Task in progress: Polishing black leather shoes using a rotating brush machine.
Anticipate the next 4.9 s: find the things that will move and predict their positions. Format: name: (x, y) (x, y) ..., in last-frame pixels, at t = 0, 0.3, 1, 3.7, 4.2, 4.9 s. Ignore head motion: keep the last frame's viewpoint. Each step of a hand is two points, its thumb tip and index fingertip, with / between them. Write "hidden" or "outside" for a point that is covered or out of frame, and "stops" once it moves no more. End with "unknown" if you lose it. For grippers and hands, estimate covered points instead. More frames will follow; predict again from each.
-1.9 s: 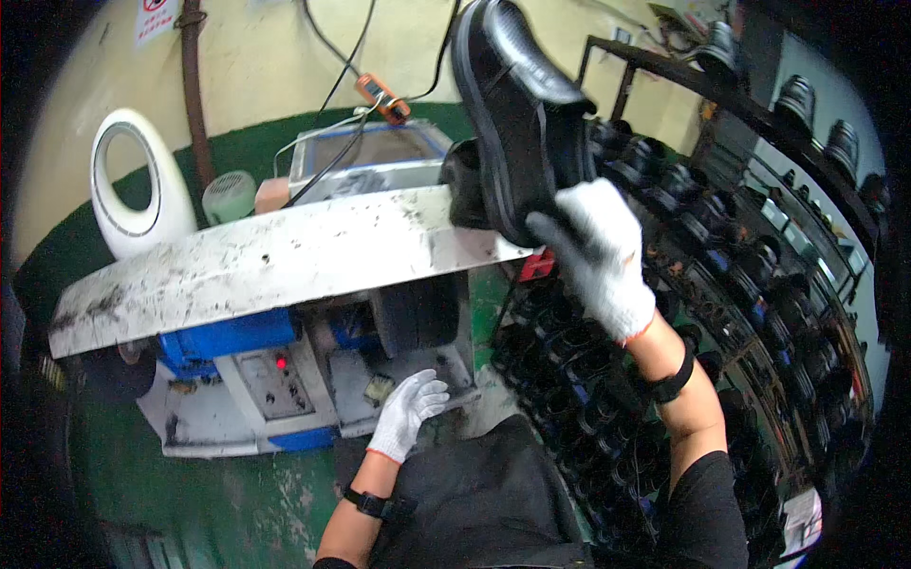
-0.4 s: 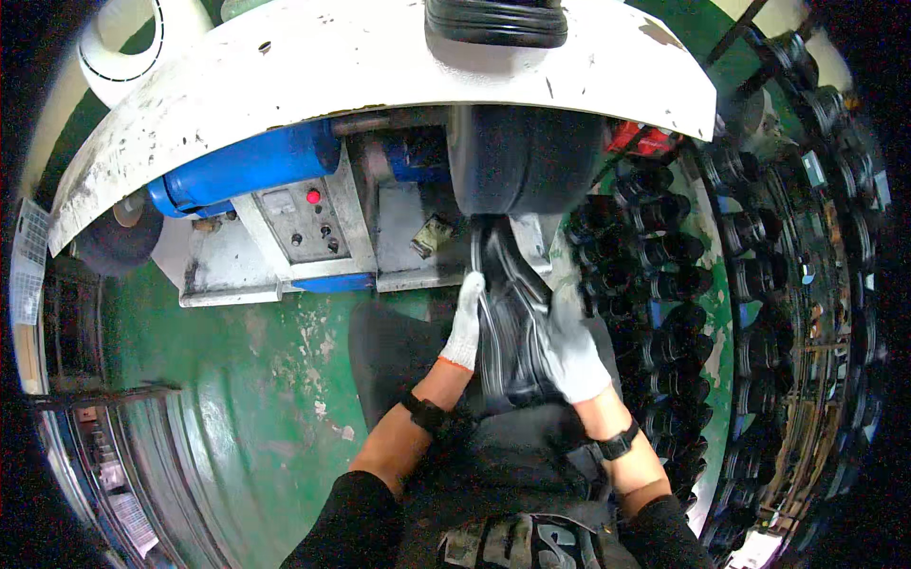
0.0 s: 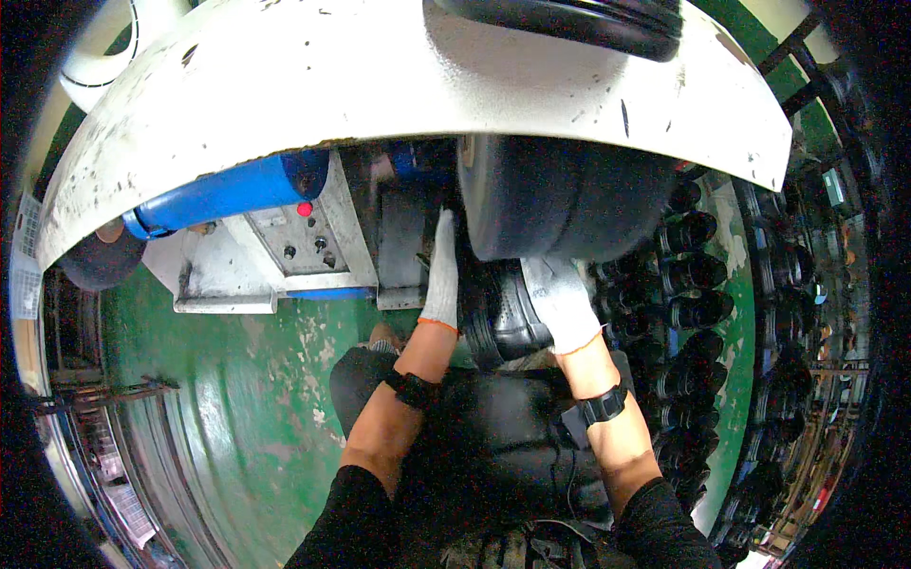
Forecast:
black leather shoe: (498, 306) (490, 296) (484, 323) (526, 334) (832, 284) outside
black leather shoe: (569, 23) (569, 23) (569, 23) (569, 23) (569, 23) outside
left hand: (446, 214)/(474, 207) (437, 203)/(445, 194) (429, 214)/(465, 220) (470, 269)/(558, 276) (667, 299)/(727, 244) (498, 350)/(522, 349)
right hand: (526, 278)/(525, 254) (526, 269)/(525, 240) (515, 268)/(519, 237) (511, 427)/(510, 391) (692, 503)/(728, 516) outside

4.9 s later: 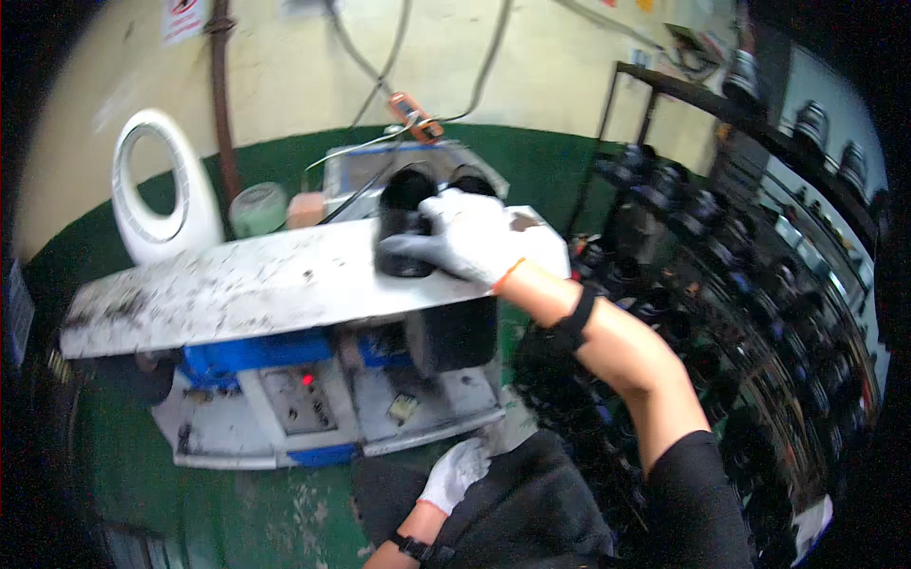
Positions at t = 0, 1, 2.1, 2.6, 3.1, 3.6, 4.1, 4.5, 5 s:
black leather shoe: (408, 216) (662, 52) hidden hidden hidden hidden hidden hidden hidden
black leather shoe: (471, 188) (683, 52) hidden hidden hidden hidden hidden hidden hidden
black leather shoe: (742, 78) (742, 78) (555, 446) (465, 415) (431, 376) (448, 398) (435, 399) (445, 390) (444, 393)
left hand: (462, 446)/(479, 443) (463, 451)/(471, 461) (470, 420)/(502, 404) (419, 398)/(450, 390) (386, 372)/(398, 368) (399, 384)/(419, 386) (419, 379)/(440, 373) (418, 378)/(438, 367) (383, 370)/(399, 359)
right hand: (395, 251)/(438, 227) (668, 52)/(681, 45) (541, 501)/(557, 502) (475, 426)/(465, 417) (455, 392)/(454, 388) (459, 383)/(456, 373) (476, 388)/(469, 371) (481, 383)/(476, 368) (444, 375)/(446, 355)

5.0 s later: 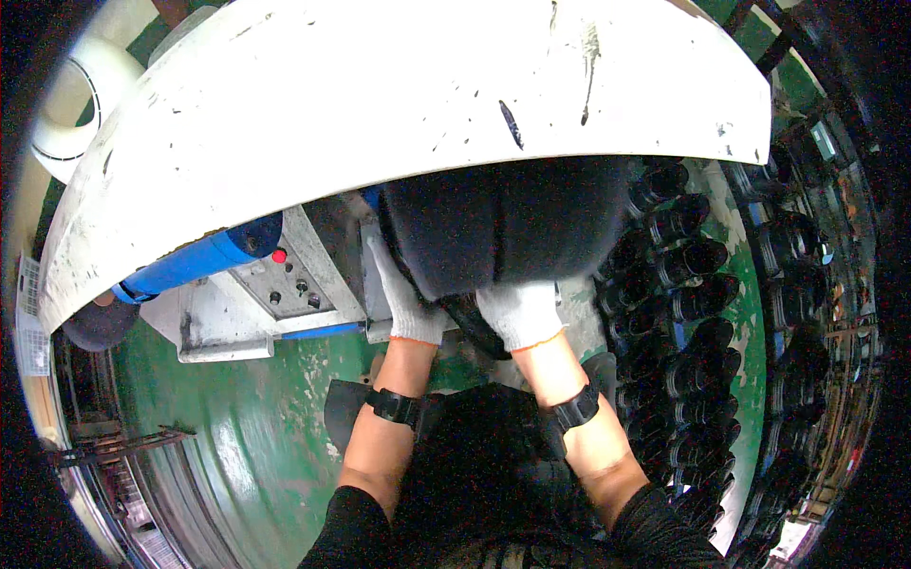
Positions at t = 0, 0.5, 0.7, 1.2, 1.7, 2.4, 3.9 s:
black leather shoe: (463, 310) (491, 345) (541, 401) hidden hidden hidden hidden
black leather shoe: hidden hidden hidden hidden hidden (552, 447) (470, 345)
left hand: (374, 242)/(405, 218) (430, 301)/(485, 276) (453, 320)/(533, 297) (755, 473)/(798, 377) (569, 364)/(595, 356) (510, 366)/(562, 348) (404, 243)/(436, 241)
right hand: (471, 260)/(477, 226) (505, 357)/(495, 333) (543, 501)/(543, 471) unknown

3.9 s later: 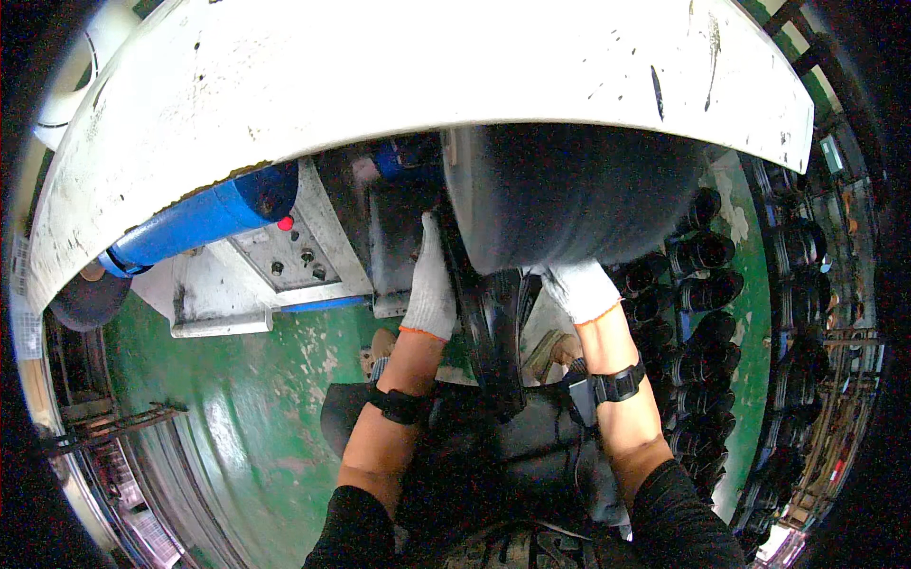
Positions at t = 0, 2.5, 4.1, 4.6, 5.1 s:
black leather shoe: hidden hidden (549, 418) (494, 299) (433, 274)
left hand: (427, 215)/(457, 215) (813, 484)/(857, 383) (471, 317)/(518, 296) (417, 203)/(460, 196) (400, 246)/(415, 219)
right hand: (533, 255)/(527, 234) (789, 521)/(794, 521) (554, 360)/(554, 348) (521, 251)/(523, 219) (498, 258)/(496, 219)

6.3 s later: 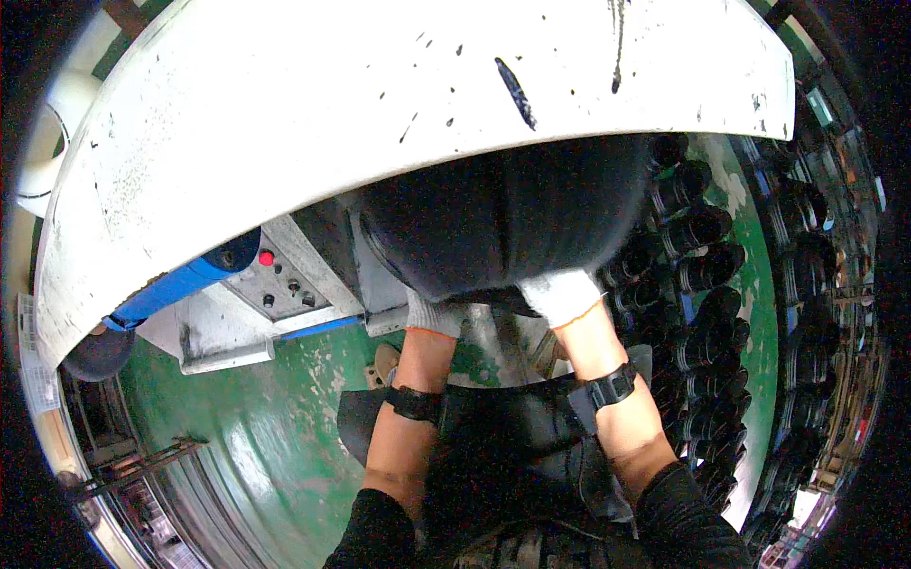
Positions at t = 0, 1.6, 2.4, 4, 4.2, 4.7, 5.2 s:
black leather shoe: hidden hidden hidden (426, 293) (447, 310) (427, 337) (413, 256)

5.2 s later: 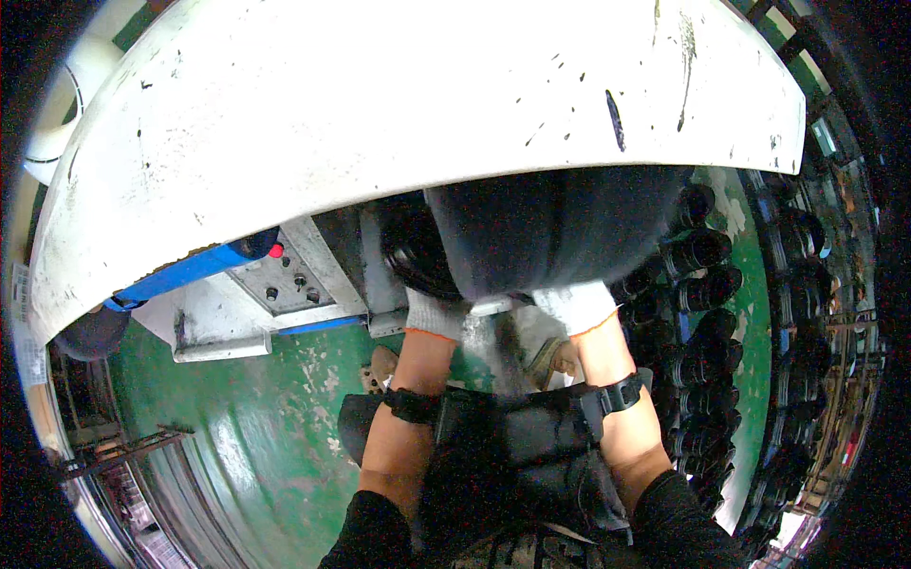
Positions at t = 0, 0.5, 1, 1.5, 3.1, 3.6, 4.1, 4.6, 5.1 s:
black leather shoe: (427, 259) (409, 280) (510, 363) hidden hidden hidden hidden hidden hidden
black leather shoe: hidden hidden hidden hidden (515, 509) (448, 347) (410, 292) (434, 358) (427, 277)
left hand: (414, 238)/(443, 225) (344, 236)/(389, 200) (436, 314)/(515, 286) unknown
right hand: (531, 275)/(526, 238) (455, 266)/(456, 235) (483, 412)/(495, 397) (758, 560)/(766, 562) (570, 384)/(511, 387) (491, 272)/(490, 258) (481, 272)/(480, 230) (495, 240)/(504, 212) (502, 269)/(499, 232)

